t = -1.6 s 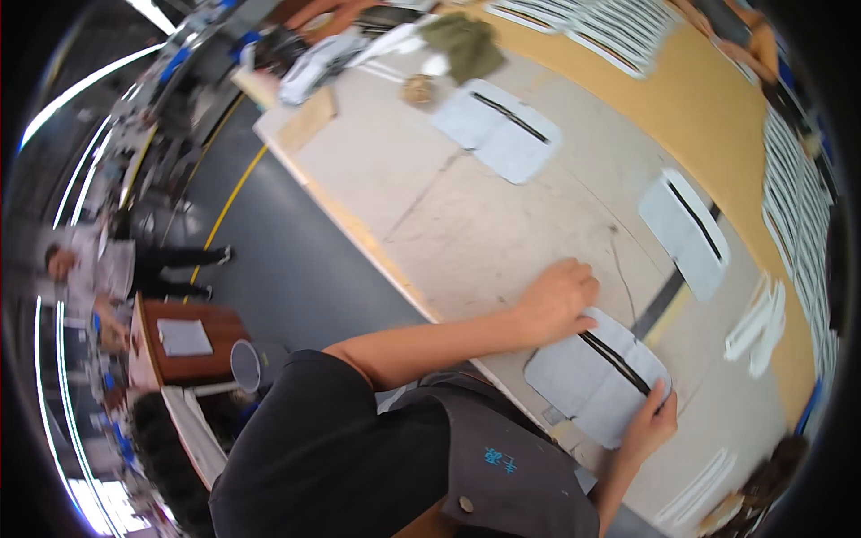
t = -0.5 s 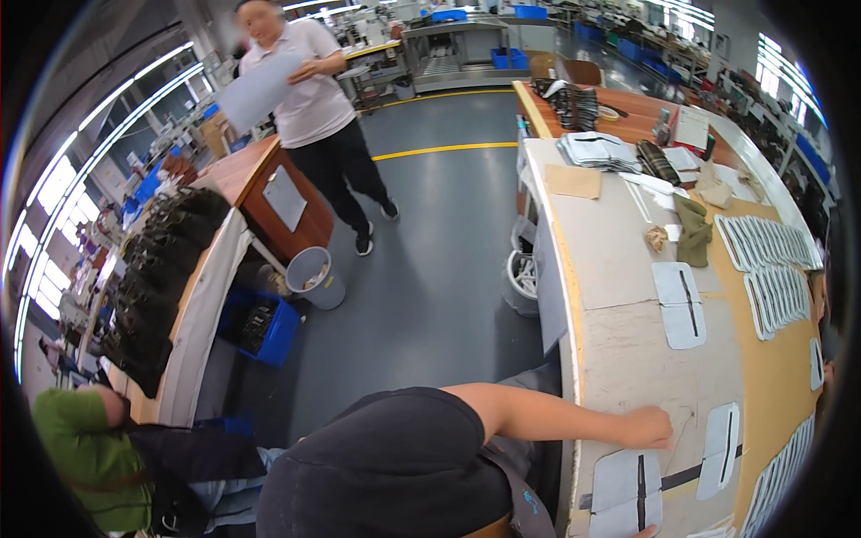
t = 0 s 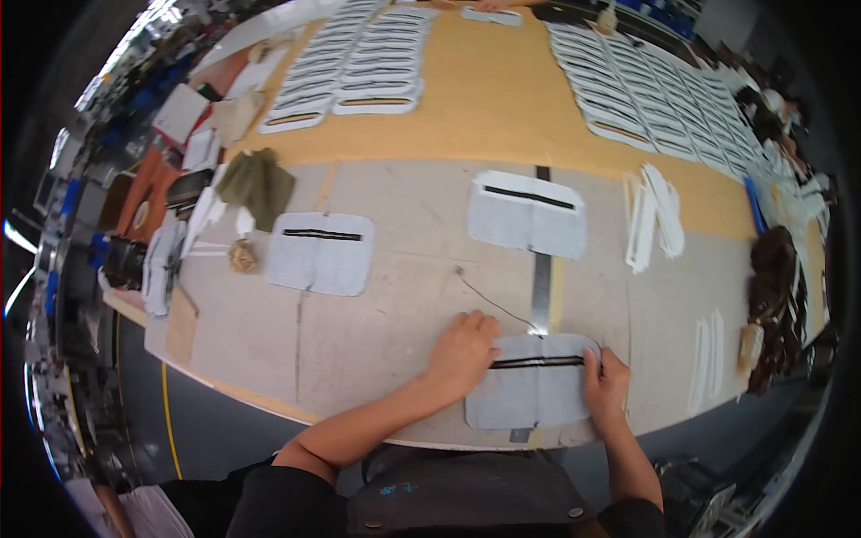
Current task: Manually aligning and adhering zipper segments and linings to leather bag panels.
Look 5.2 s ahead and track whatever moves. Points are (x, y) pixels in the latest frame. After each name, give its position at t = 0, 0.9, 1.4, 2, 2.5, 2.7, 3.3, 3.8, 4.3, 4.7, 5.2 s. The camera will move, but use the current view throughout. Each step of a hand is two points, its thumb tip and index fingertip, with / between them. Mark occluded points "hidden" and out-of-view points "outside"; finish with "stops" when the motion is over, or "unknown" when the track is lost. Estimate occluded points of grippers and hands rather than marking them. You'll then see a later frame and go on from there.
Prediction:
left hand: (492, 353)/(488, 341) (488, 331)/(480, 310) (484, 350)/(487, 340) (484, 349)/(486, 343) (482, 352)/(485, 341) (483, 350)/(486, 342) (518, 412)/(536, 363) (513, 412)/(528, 357) (512, 403)/(522, 343) (522, 402)/(537, 346) (503, 405)/(516, 348)
right hand: (585, 349)/(595, 366) (592, 348)/(603, 331) (527, 395)/(542, 345) (549, 388)/(555, 346) (542, 387)/(546, 351) (543, 388)/(545, 352) (556, 384)/(565, 341) (537, 394)/(544, 349) (530, 396)/(540, 349) (550, 396)/(559, 352) (530, 398)/(537, 351)

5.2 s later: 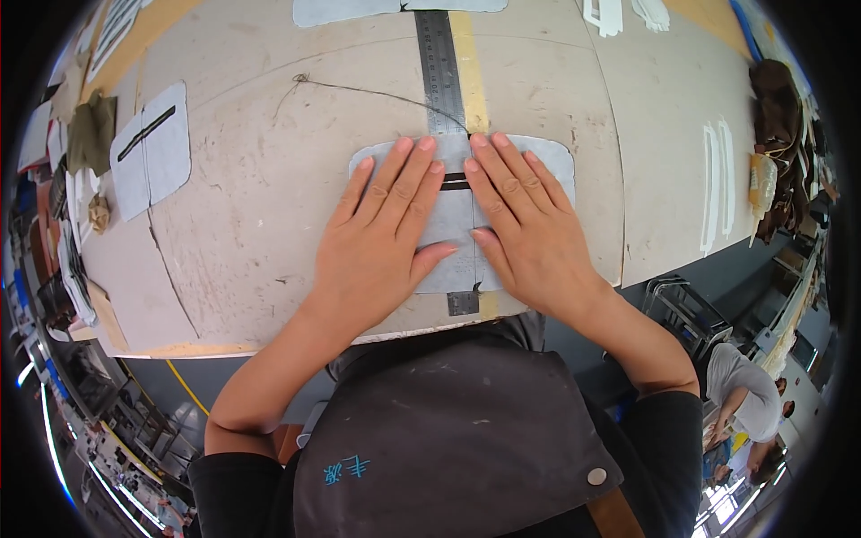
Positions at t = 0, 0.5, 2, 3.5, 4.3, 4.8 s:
left hand: (442, 250)/(434, 166) (390, 263)/(376, 185) (380, 177)/(363, 168) (454, 245)/(435, 162) (482, 258)/(471, 161) (436, 249)/(452, 142)

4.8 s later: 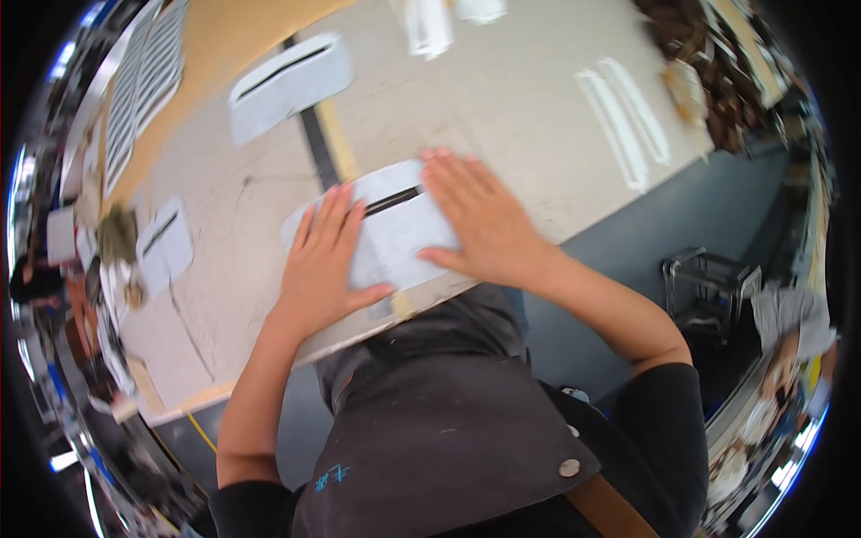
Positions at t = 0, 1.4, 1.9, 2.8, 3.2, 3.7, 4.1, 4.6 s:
white slotted lining strip: (612, 128) (596, 113) (577, 104) (333, 231) (354, 284) (345, 214) (352, 214) (357, 216)
left hand: (380, 287)/(357, 199) (615, 180)/(610, 167) (562, 91)/(549, 80) (268, 256)/(265, 255) (320, 318)/(314, 319) (289, 235)/(286, 244) (300, 239)/(295, 245) (302, 240)/(297, 244)
right hand: (430, 244)/(436, 163) (640, 181)/(619, 172) (641, 176)/(626, 163) (431, 199)/(438, 196) (456, 257)/(464, 252) (446, 164)/(454, 167) (445, 169)/(452, 171) (444, 172)/(449, 176)

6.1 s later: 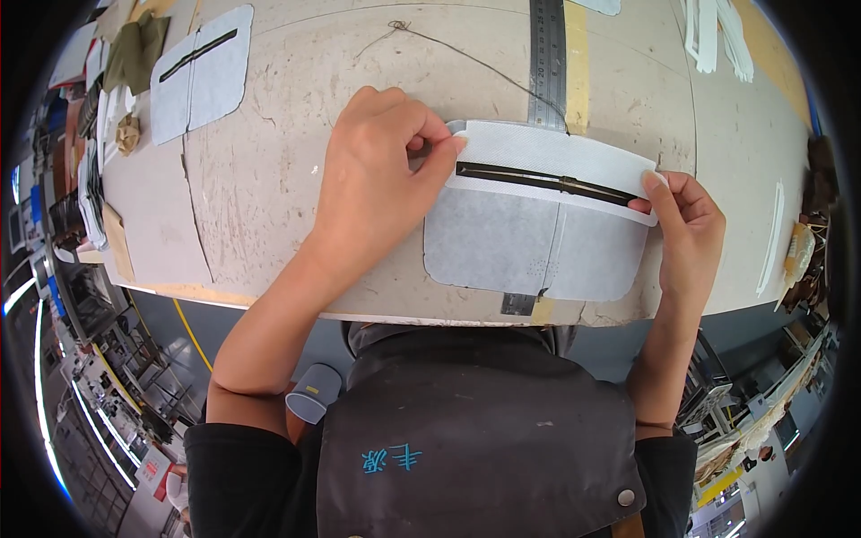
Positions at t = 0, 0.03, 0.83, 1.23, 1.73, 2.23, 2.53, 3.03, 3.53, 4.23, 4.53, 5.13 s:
white slotted lining strip: (557, 168) (557, 168) (553, 169) (549, 169) (545, 166) (547, 167) (559, 163) (524, 156) (309, 141) (276, 134) stops
left hand: (448, 142)/(433, 144) (448, 142)/(433, 144) (433, 165)/(430, 156) (422, 177)/(432, 168) (413, 173)/(424, 168) (415, 172)/(425, 164) (554, 211)/(564, 178) (535, 156)/(521, 146) (234, 145)/(234, 148) (433, 148)/(443, 113) (458, 148)/(456, 115) (442, 177)/(456, 104)
right hand: (647, 174)/(642, 180) (647, 174)/(642, 180) (642, 174)/(637, 177) (653, 183)/(649, 184) (640, 181)/(645, 187) (648, 180)/(646, 185) (675, 176)/(639, 186) (606, 184)/(595, 171) (584, 197)/(599, 169) (532, 225)/(550, 155) (528, 227)/(548, 152) (522, 235)/(548, 155)

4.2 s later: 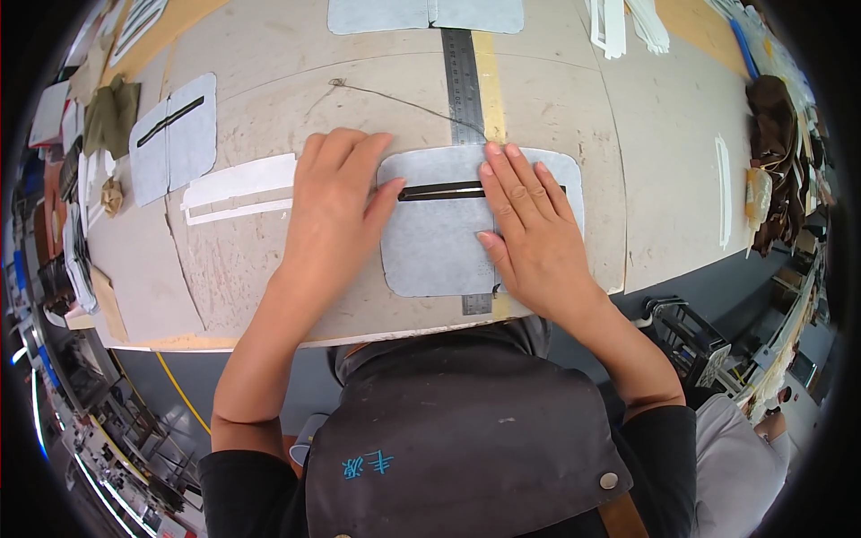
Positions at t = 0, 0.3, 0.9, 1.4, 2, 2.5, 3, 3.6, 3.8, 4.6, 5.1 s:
white slotted lining strip: (245, 190) (245, 190) (245, 190) (245, 190) (245, 190) (245, 190) (245, 190) (245, 190) (249, 188) (283, 198) (305, 220)
left hand: (383, 183)/(387, 151) (405, 180)/(398, 151) (395, 207)/(395, 142) (502, 263)/(495, 173) (495, 276)/(493, 178) (430, 248)/(430, 181) (385, 255)/(397, 214) (291, 219)/(294, 190) (286, 210)/(292, 193) (192, 250)/(175, 191) (235, 209)/(220, 163)
right hand: (483, 236)/(486, 170) (480, 238)/(484, 168) (477, 247)/(485, 170) (477, 243)/(482, 172) (515, 246)/(533, 169) (479, 247)/(477, 174) (481, 250)/(471, 181) (481, 246)/(465, 180) (462, 242)/(446, 174) (328, 203)/(323, 170) (441, 224)/(446, 199)

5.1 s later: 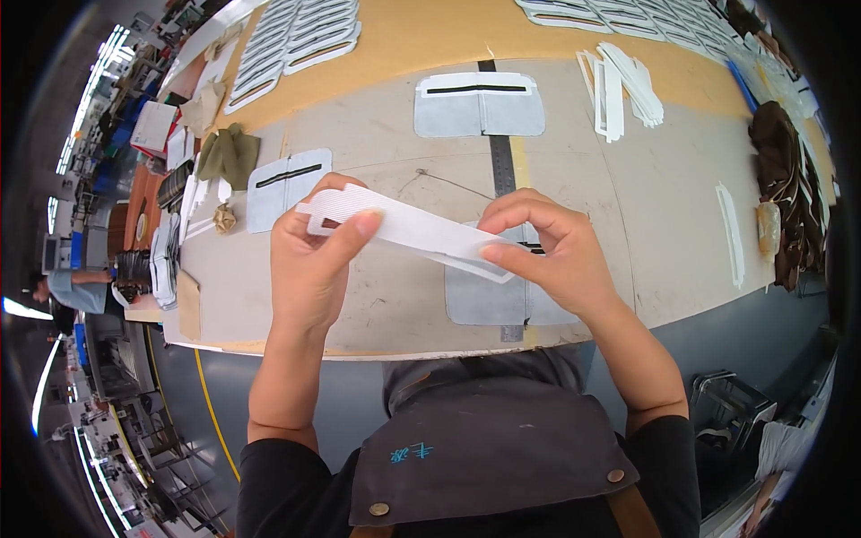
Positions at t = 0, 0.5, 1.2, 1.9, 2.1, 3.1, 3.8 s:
white slotted lining strip: (410, 233) (474, 256) (523, 245) stops
left hand: (375, 220)/(368, 197) (403, 246)/(400, 245) (451, 242)/(444, 248) (452, 244)/(442, 245) stops
right hand: (484, 255)/(487, 241) (553, 266)/(563, 267) (595, 244)/(595, 246) (592, 234)/(594, 241) stops

